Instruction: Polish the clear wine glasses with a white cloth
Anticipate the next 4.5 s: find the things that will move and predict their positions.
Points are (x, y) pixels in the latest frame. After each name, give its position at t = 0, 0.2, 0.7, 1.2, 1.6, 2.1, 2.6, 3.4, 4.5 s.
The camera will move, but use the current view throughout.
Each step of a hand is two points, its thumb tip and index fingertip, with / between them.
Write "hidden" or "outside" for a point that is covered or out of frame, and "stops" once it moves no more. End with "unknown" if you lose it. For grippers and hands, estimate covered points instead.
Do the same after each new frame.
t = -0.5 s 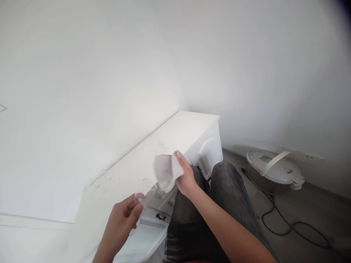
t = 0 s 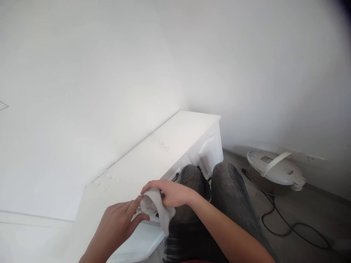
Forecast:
white cloth: (156, 206) (158, 205) (156, 204) (161, 202) (151, 194) (148, 196) (145, 198) (139, 200) (154, 176)
clear wine glass: (148, 204) (149, 203) (151, 204) (154, 202) (148, 193) (146, 193) (144, 193) (134, 197) (140, 205)
left hand: (144, 213)/(144, 204) (144, 209)/(140, 204) (149, 212)/(140, 220) (153, 211)/(143, 220) (157, 197)/(151, 212) unknown
right hand: (164, 202)/(141, 195) (157, 203)/(147, 204) (161, 200)/(144, 204) (165, 190)/(150, 194) (149, 192)/(143, 179) unknown

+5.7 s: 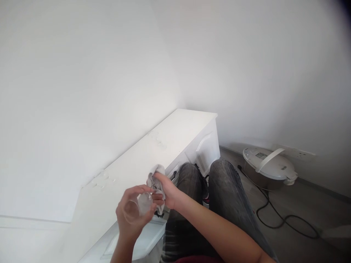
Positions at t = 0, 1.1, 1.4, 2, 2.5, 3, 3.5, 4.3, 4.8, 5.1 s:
white cloth: (156, 183) (139, 203) (138, 219) (144, 195) (155, 175) (155, 181) (154, 183) (155, 181) (156, 180) (158, 176)
clear wine glass: (138, 206) (127, 195) (126, 198) (129, 192) (131, 179) (140, 148) (148, 143) stops
left hand: (150, 196)/(140, 189) (132, 187)/(134, 182) (131, 188)/(133, 185) (141, 182)/(135, 183) (135, 176)/(126, 169) (145, 146)/(135, 142) (149, 144)/(141, 140) (141, 149)/(135, 149) (102, 184)/(103, 185) (102, 181)/(108, 180)
right hand: (151, 175)/(150, 186) (126, 213)/(129, 216) (127, 218)/(129, 231) (134, 207)/(138, 206) (150, 175)/(149, 177) (154, 185)/(154, 187) (153, 188)/(153, 189) (149, 187)/(152, 186) (158, 172)/(157, 173) (161, 170)/(160, 168)

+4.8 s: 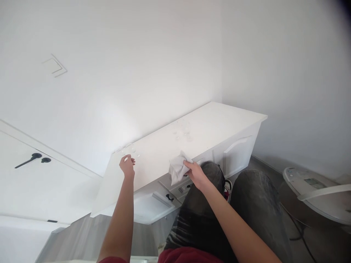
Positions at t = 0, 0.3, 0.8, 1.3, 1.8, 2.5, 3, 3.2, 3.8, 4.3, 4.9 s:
white cloth: (179, 167) (182, 163) (186, 158) (180, 153) (180, 162) (184, 159) (175, 169) (174, 169) (173, 167) (176, 169) (175, 171)
clear wine glass: (131, 150) (132, 150) (135, 147) (161, 165) (164, 164) (175, 158) (169, 169) (169, 169) (169, 167) (172, 169) (170, 171)
left hand: (129, 154)/(130, 155) (129, 152)/(133, 153) (132, 149)/(138, 147) (170, 164)/(164, 157) (169, 163)/(164, 156) (171, 160)/(164, 148) (153, 155)/(155, 160) (153, 156)/(154, 162) (153, 157)/(152, 163) (155, 161)/(154, 168) (156, 161)/(153, 170)
right hand: (184, 160)/(181, 160) (187, 159)/(185, 156) (192, 154)/(189, 153) (180, 159)/(180, 150) (175, 170)/(183, 149) (179, 163)/(185, 149) (177, 168)/(173, 154) (169, 183)/(161, 170) (171, 172)/(169, 160) (177, 164)/(175, 158) (173, 175)/(167, 171)

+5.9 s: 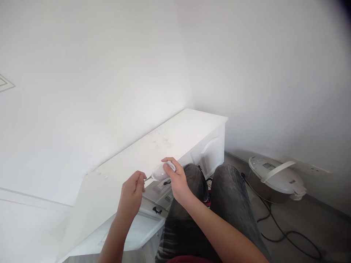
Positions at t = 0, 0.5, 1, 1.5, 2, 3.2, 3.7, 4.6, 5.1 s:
white cloth: (163, 171) (168, 163) (164, 166) (172, 170) (169, 186) (156, 183) (151, 176) (153, 184) (151, 181)
clear wine glass: (159, 174) (160, 177) (158, 168) (167, 178) (167, 177) (162, 184) (153, 182) (150, 184) (150, 184)
left hand: (144, 175)/(145, 183) (149, 181)/(151, 188) (157, 180)/(159, 192) (162, 189)/(161, 200) (161, 188)/(157, 205) (159, 193)/(155, 204) (152, 192)/(151, 203) (146, 193)/(146, 204) (150, 196)/(150, 201)
right hand: (164, 167)/(161, 166) (173, 158)/(167, 157) (172, 162)/(157, 163) (160, 170)/(163, 164) (173, 158)/(163, 156) (157, 183)/(150, 180) (156, 186)/(149, 184) (148, 186)/(157, 162) (149, 187)/(150, 171)

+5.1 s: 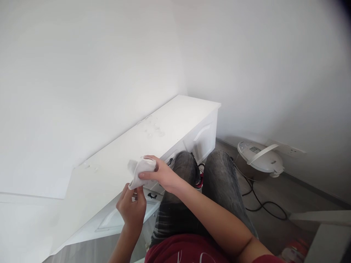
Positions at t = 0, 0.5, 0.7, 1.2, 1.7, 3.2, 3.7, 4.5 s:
white cloth: (142, 171) (148, 166) (157, 171) (151, 170) (150, 179) (145, 172) (154, 186) (150, 178)
clear wine glass: (141, 174) (148, 170) (154, 171) (150, 172) (150, 169) (113, 185) (128, 175) (137, 137)
left hand: (142, 185)/(143, 190) (150, 179)/(147, 192) (152, 184)/(149, 197) (148, 185)/(149, 190) (151, 183)/(148, 186) (126, 178)/(108, 176) (128, 166)/(131, 167) (145, 139)/(135, 133)
right hand: (139, 177)/(141, 161) (149, 173)/(152, 153) (161, 178)/(156, 157) (151, 166)/(147, 163) (144, 183)/(143, 168) (150, 159)/(144, 166) (147, 175)/(152, 177) (151, 165)/(152, 167)

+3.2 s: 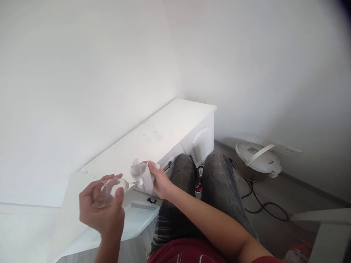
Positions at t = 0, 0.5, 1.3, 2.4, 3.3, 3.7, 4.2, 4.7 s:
white cloth: (143, 176) (152, 190) (149, 183) (148, 185) (148, 187) (148, 177) (134, 186) (132, 184)
clear wine glass: (111, 191) (126, 180) (136, 141) (143, 138) (143, 138) (143, 138) hidden hidden
clear wine glass: (86, 172) (86, 172) (86, 172) (86, 172) (86, 172) (84, 171) (115, 186) (121, 187)
left hand: (125, 183)/(106, 181) (127, 171)/(130, 172) (144, 143)/(133, 138) (144, 142)/(136, 141) (73, 180)/(85, 176) (77, 170)/(88, 167) (122, 176)/(119, 173) (129, 182)/(128, 181)
right hand: (148, 163)/(142, 171) (146, 179)/(151, 182) (150, 169)/(151, 171) (149, 174)/(150, 175) (150, 173)/(148, 177) (156, 163)/(152, 165) (137, 185)/(133, 169) (132, 197)/(131, 171)

